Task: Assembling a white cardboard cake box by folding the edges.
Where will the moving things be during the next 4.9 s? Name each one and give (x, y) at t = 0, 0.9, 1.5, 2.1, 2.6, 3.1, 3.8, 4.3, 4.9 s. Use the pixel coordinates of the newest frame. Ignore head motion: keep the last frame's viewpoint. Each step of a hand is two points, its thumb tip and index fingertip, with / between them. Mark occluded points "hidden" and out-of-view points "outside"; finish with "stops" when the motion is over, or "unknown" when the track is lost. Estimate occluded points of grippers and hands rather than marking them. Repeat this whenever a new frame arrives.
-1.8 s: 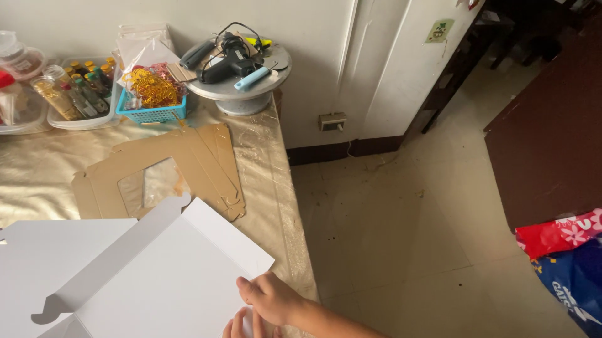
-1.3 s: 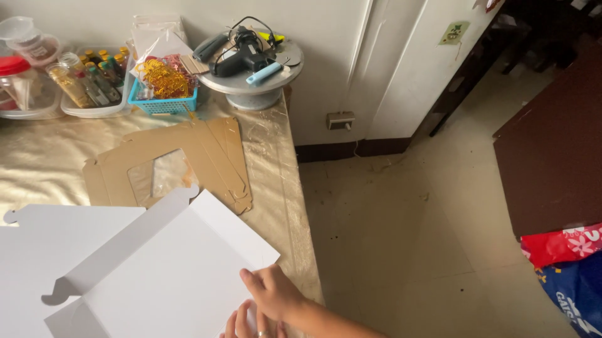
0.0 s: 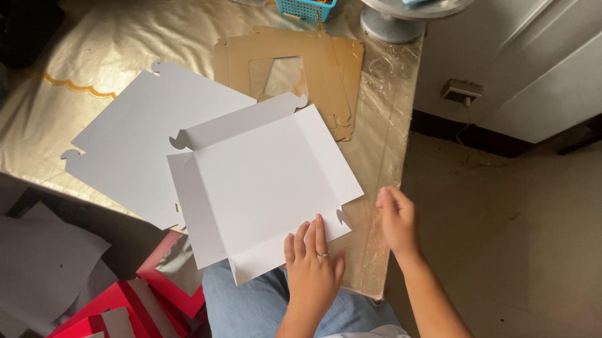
left hand: (341, 254)/(317, 218) (339, 256)/(320, 219) (339, 254)/(326, 221) (341, 256)/(327, 222) (340, 253)/(326, 221) (338, 257)/(324, 224) (278, 298)/(268, 286) (260, 290)/(234, 267) (235, 276)/(204, 261)
right hand: (385, 190)/(381, 207) (337, 243)/(341, 214) (340, 238)/(340, 207) (351, 226)/(341, 210) (362, 234)/(345, 214) (361, 248)/(342, 223) (356, 218)/(364, 219) (339, 240)/(339, 217) (337, 230)/(355, 229)

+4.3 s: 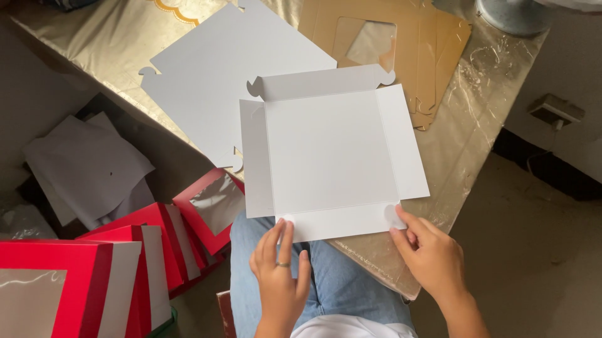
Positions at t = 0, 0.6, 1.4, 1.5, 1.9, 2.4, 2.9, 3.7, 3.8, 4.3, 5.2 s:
white cardboard cake box: (329, 152) (327, 150) (338, 192) (347, 201) (335, 194) (339, 197) (317, 170) (319, 161) (317, 161) (315, 162) (320, 160)
left hand: (303, 254)/(285, 225) (282, 234)/(257, 210) (246, 223)/(242, 205) (241, 214)/(242, 199) (227, 187)/(214, 163) (381, 310)/(394, 294) (292, 252)/(304, 223) (366, 275)/(353, 221) (364, 273)/(355, 222) (365, 274)/(361, 233) (347, 234)/(342, 198)
right hand: (394, 230)/(400, 207) (394, 219)/(413, 224) (368, 298)/(375, 303) (380, 330)/(387, 336) (461, 247)/(463, 213) (454, 228)/(439, 207) (419, 281)/(421, 241) (380, 249)/(384, 233) (380, 243)/(385, 231) (377, 229)/(395, 210) (379, 203)/(380, 227)

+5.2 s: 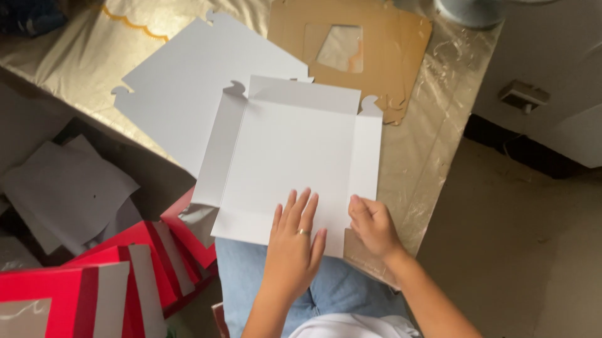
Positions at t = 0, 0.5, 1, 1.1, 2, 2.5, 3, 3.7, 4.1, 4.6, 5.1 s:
left hand: (324, 233)/(316, 198) (330, 232)/(314, 196) (327, 232)/(311, 196) (328, 232)/(311, 196) (331, 228)/(314, 194) (331, 230)/(314, 194) (330, 233)/(314, 196) (331, 234)/(315, 197) (330, 229)/(313, 193) (329, 227)/(312, 192) (280, 255)/(284, 230)
right hand: (355, 200)/(358, 223) (342, 197)/(348, 218) (333, 207)/(340, 225) (352, 194)/(358, 216) (372, 177)/(377, 200) (370, 173)/(381, 195) (332, 225)/(351, 233) (354, 202)/(358, 229) (363, 178)/(355, 208) (389, 200)/(391, 202) (381, 232)/(375, 224)

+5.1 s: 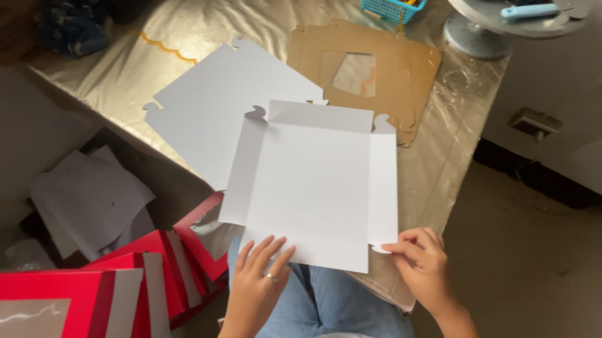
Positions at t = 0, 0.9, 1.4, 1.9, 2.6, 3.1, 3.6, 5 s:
white cardboard cake box: (314, 180) (344, 166) (348, 166) (344, 170) (336, 177) (325, 180) stops
left hand: (290, 273)/(295, 247) (315, 200)/(317, 192) (333, 192)/(330, 162) (337, 204)/(328, 172) (373, 243)/(373, 210) (365, 237)/(364, 226) (362, 248)/(367, 230) (356, 245)/(363, 221)
right hand: (392, 254)/(386, 246) (391, 269)/(388, 264) (392, 266)/(391, 259) (400, 255)/(402, 249) (410, 254)/(412, 240) (390, 257)/(394, 246) (384, 258)/(399, 247) (372, 259)/(386, 220)

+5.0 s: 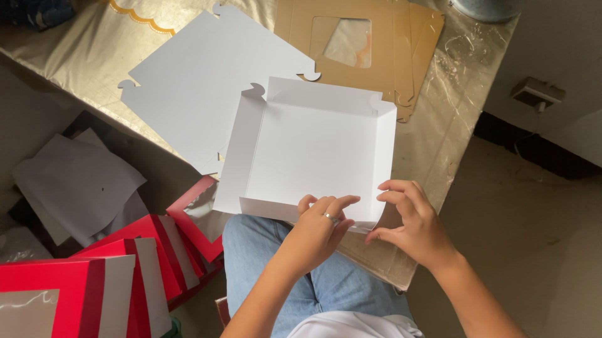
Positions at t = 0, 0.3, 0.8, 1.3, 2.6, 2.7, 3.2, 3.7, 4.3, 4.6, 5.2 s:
white cardboard cake box: (314, 161) (312, 160) (311, 160) (307, 155) (320, 150) (325, 151) (338, 152) stops
left hand: (349, 224)/(357, 200) (348, 223)/(354, 209) (335, 229)/(349, 225) (299, 230)/(305, 205) (252, 232)/(228, 200) (263, 237)/(244, 205) (277, 234)/(270, 224) (284, 232)/(268, 236) (294, 236)/(281, 236) (294, 233)/(280, 236) (300, 234)/(287, 231)
right hand: (365, 238)/(381, 198) (371, 234)/(378, 216) (371, 238)/(370, 212) (365, 247)/(396, 196) (384, 217)/(421, 174) (381, 215)/(423, 172) (306, 224)/(299, 206) (307, 221)/(300, 211) (311, 220)/(300, 192) (309, 214)/(300, 189) (311, 214)/(301, 185)

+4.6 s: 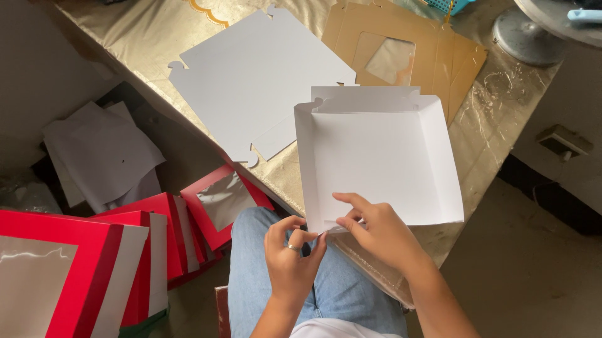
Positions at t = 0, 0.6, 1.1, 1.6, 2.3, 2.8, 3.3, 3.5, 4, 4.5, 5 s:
white cardboard cake box: (374, 162) (377, 166) (381, 170) (379, 170) (370, 178) (373, 182) (378, 186) (380, 188) (380, 187) (293, 175) (299, 162)
left hand: (323, 238)/(311, 238) (332, 239)/(321, 234) (339, 240)/(332, 237) (344, 239)/(336, 237) (345, 265)/(304, 198) (333, 253)/(305, 194) (327, 251)/(311, 191) (327, 248)/(313, 193) (303, 258)/(279, 226) (261, 193)/(230, 165) (350, 248)/(353, 244)
right hand: (341, 221)/(336, 195) (345, 222)/(338, 192) (359, 232)/(356, 214) (370, 234)/(370, 233) (355, 252)/(357, 246) (348, 257)/(332, 248) (333, 255)/(319, 242) (332, 250)/(318, 240) (522, 227)/(518, 205) (361, 293)/(367, 259) (407, 230)/(400, 210)

